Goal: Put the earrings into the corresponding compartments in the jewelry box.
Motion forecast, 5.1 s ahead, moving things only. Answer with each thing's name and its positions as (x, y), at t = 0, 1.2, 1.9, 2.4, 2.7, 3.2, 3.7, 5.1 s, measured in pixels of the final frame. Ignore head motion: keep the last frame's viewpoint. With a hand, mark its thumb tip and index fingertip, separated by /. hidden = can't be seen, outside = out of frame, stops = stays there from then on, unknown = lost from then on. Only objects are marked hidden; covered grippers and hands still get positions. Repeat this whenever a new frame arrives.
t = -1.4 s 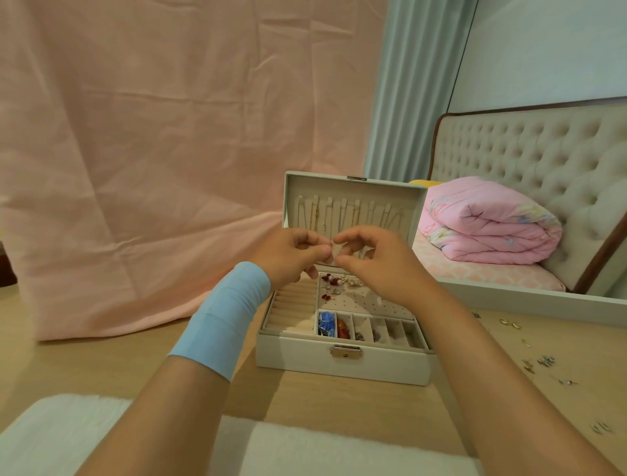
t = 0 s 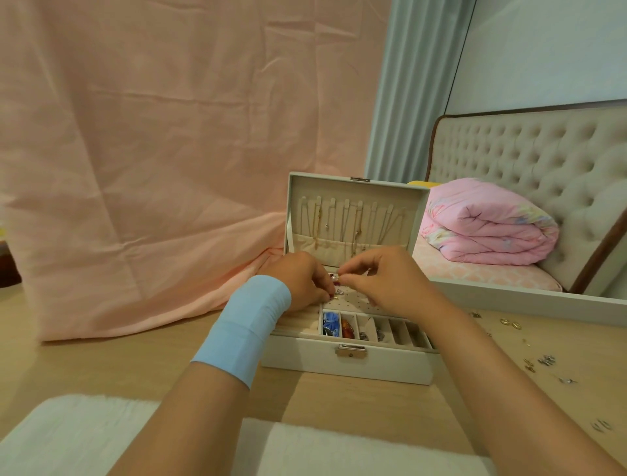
red flower stud earring: (336, 280) (339, 303) stops
gold clover stud earring: hidden (490, 345) (490, 345) (490, 345) (490, 345) (498, 346) (482, 313) (354, 263)
gold clover stud earring: hidden hidden hidden (467, 348) (467, 348) hidden hidden (347, 259)
left hand: (329, 294)/(336, 292) (327, 294)/(333, 290) (327, 290)/(336, 288) (412, 292)/(414, 295) (477, 327)/(475, 323) (467, 338)/(467, 342) (451, 284)/(452, 286) (352, 260)/(352, 269)
right hand: (340, 276)/(335, 273) (340, 302)/(326, 298) (340, 301)/(334, 300) (445, 299)/(438, 294) (487, 351)/(479, 342) (497, 344)/(493, 351) (485, 315)/(473, 312) (353, 266)/(351, 256)

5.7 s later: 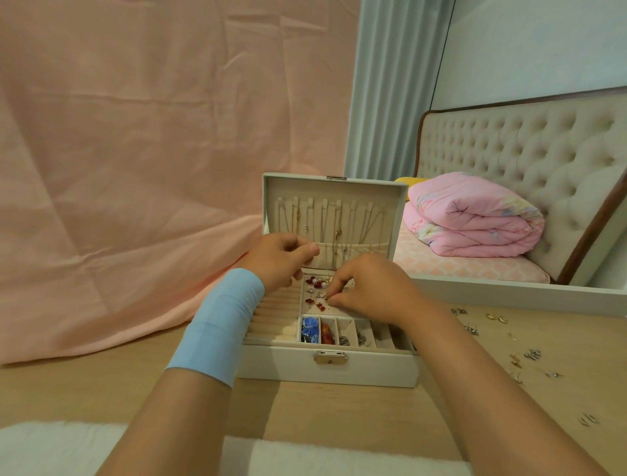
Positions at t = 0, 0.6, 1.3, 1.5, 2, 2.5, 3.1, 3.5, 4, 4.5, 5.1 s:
gold clover stud earring: (315, 249) (332, 246) (337, 302) (335, 306) (342, 310) stops
small silver stud earring: (474, 332) (474, 332) (474, 332) (474, 332) (474, 332) (474, 332) (476, 325) (469, 311) (426, 287) (362, 251) (335, 250)
small silver stud earring: (467, 328) (467, 328) (467, 328) (467, 328) (467, 328) (467, 328) (445, 310) (429, 297) (408, 281) (356, 249) (327, 247)
left hand: (317, 244)/(318, 253) (338, 247)/(334, 246) (327, 300)/(335, 301) (328, 300)/(336, 301) (333, 301)/(340, 300) (436, 299)/(438, 297) (470, 322)/(468, 317) (455, 316)/(449, 315) (407, 279)/(416, 279) (357, 248)/(363, 251) (329, 244)/(331, 254)
right hand: (325, 299)/(322, 297) (333, 259)/(328, 239) (335, 305)/(337, 304) (335, 304)/(338, 306) (361, 293)/(338, 300) (473, 295)/(455, 294) (476, 328)/(477, 331) (469, 305)/(468, 309) (427, 291)/(426, 295) (364, 252)/(356, 263) (335, 256)/(333, 241)

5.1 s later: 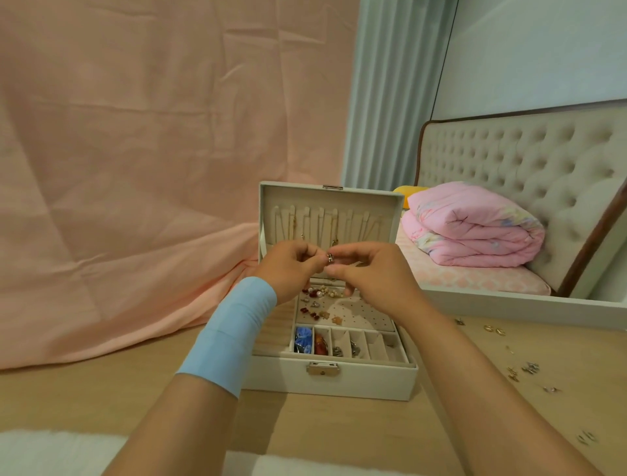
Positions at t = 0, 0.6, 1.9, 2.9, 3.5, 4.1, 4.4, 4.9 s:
small silver stud earring: (330, 259) (324, 294) hidden hidden (324, 301) stops
small silver stud earring: (322, 256) (310, 257) (333, 296) hidden hidden hidden hidden hidden
gray clover stud earring: (460, 323) (460, 323) (460, 323) (460, 323) (464, 319) (450, 291) (425, 276) (360, 258)
gray clover stud earring: (451, 322) (451, 322) (451, 322) (451, 322) (457, 317) (440, 288) (404, 281) (354, 259)
left hand: (325, 254)/(327, 264) (314, 256)/(312, 259) (315, 291)/(331, 294) (408, 291)/(412, 292) (456, 314)/(450, 316) (435, 282)/(435, 281) (402, 281)/(407, 280) (358, 262)/(359, 262)
right hand: (330, 265)/(328, 250) (321, 291)/(322, 290) (338, 299)/(333, 299) (456, 290)/(435, 284) (468, 313)/(451, 308) (448, 294)/(447, 295) (418, 282)/(415, 265) (352, 261)/(356, 258)

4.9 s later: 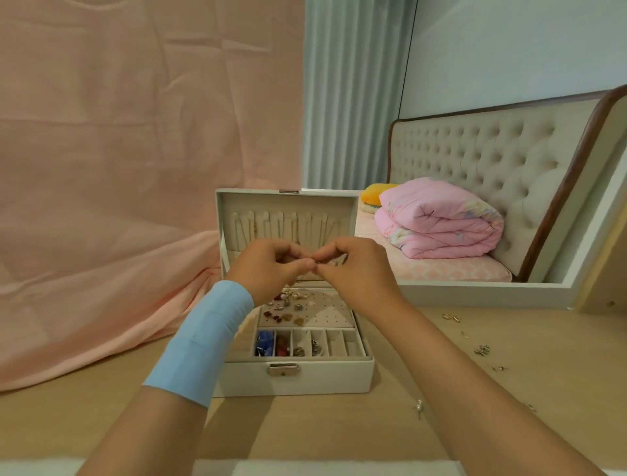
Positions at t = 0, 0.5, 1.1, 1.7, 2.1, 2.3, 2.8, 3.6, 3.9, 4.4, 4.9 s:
gray clover stud earring: (315, 259) (304, 267) (298, 307) stops
gray clover stud earring: (310, 260) (300, 265) (288, 267) (297, 260) (309, 259) (309, 261) (313, 299) (314, 304) stops
round silver stud earring: (453, 387) (453, 387) (453, 387) (453, 387) (453, 387) (453, 387) (453, 387) (453, 387) (453, 387) (433, 381) (424, 329)
round silver stud earring: (439, 390) (439, 390) (439, 390) (439, 390) (439, 390) (439, 390) (439, 390) (439, 390) (439, 390) (416, 380) (418, 329)
left hand: (314, 262)/(315, 262) (301, 268)/(303, 263) (289, 268)/(289, 264) (297, 257)/(297, 264) (307, 256)/(311, 261) (312, 256)/(312, 259) (302, 294)/(312, 294) (305, 303)/(314, 299) (347, 299)/(352, 296) (419, 375)/(432, 382) (443, 342)/(429, 332)
right hand: (309, 262)/(312, 259) (305, 275)/(299, 260) (304, 295)/(305, 295) (314, 264)/(306, 257) (312, 254)/(310, 255) (309, 257)/(311, 254) (316, 297)/(314, 300) (328, 298)/(311, 302) (390, 298)/(374, 301) (446, 395)/(434, 380) (436, 334)/(429, 333)

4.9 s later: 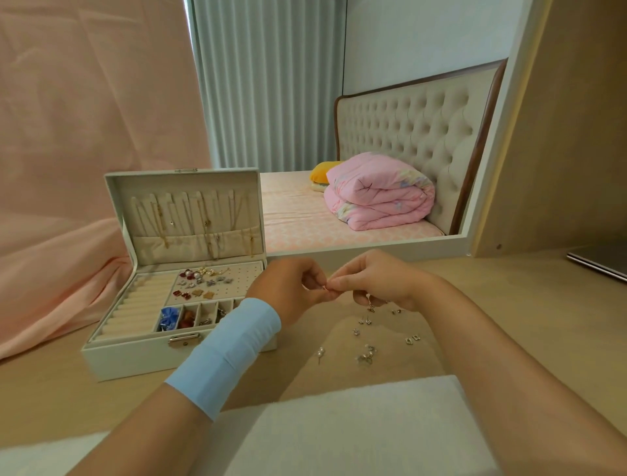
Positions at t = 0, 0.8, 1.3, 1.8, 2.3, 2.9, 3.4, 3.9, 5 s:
round silver stud earring: (327, 287) (302, 269) (223, 228) (209, 236) (249, 261) (252, 266) stops
round silver stud earring: (322, 288) (298, 268) (215, 229) (200, 236) (212, 242) (220, 241) (223, 229) (249, 267) hidden
left hand: (336, 294)/(324, 287) (301, 268)/(302, 266) (221, 229)/(219, 225) (205, 236)/(204, 231) (217, 240)/(216, 238) (223, 238)/(223, 240) (223, 224)/(227, 228) (236, 272)/(247, 276) (346, 306)/(353, 302)
right hand: (331, 288)/(326, 289) (306, 274)/(309, 274) (226, 236)/(216, 221) (214, 242)/(205, 232) (247, 261)/(246, 259) (251, 262)/(249, 266) (226, 239)/(224, 228) (251, 267)/(249, 265) (369, 318)/(359, 310)

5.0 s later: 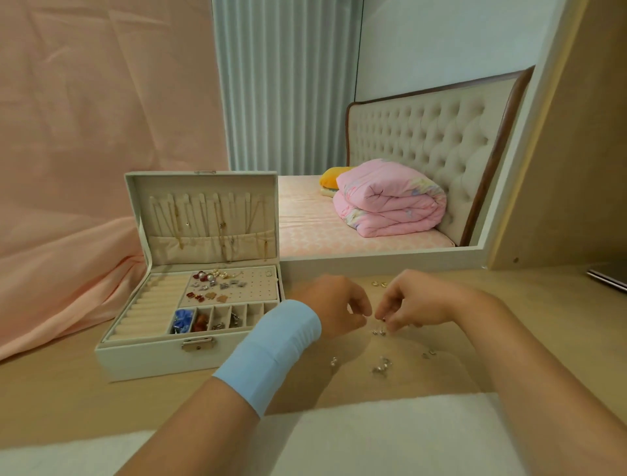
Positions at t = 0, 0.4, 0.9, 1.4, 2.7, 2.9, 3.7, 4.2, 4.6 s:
tiny dark stud earring: (382, 333) (385, 331) (376, 320) (301, 254) (265, 274) (265, 274) (258, 272) hidden hidden
tiny dark stud earring: (375, 333) (378, 331) (371, 317) (293, 255) (244, 239) (246, 241) (247, 236) (267, 280) (267, 280)
left hand: (364, 316)/(370, 313) (383, 327)/(381, 322) (371, 315)/(365, 314) (293, 253)/(294, 255) (244, 234)/(247, 239) (246, 236)/(249, 242) (249, 231)/(254, 235) (252, 278)/(257, 277) (254, 280)/(261, 276)
right hand: (386, 330)/(376, 321) (385, 336)/(383, 332) (377, 322)/(379, 323) (303, 258)/(301, 251) (269, 272)/(270, 274) (270, 271)/(268, 273) (247, 240)/(245, 230) (266, 279)/(265, 277) (269, 278)/(265, 279)

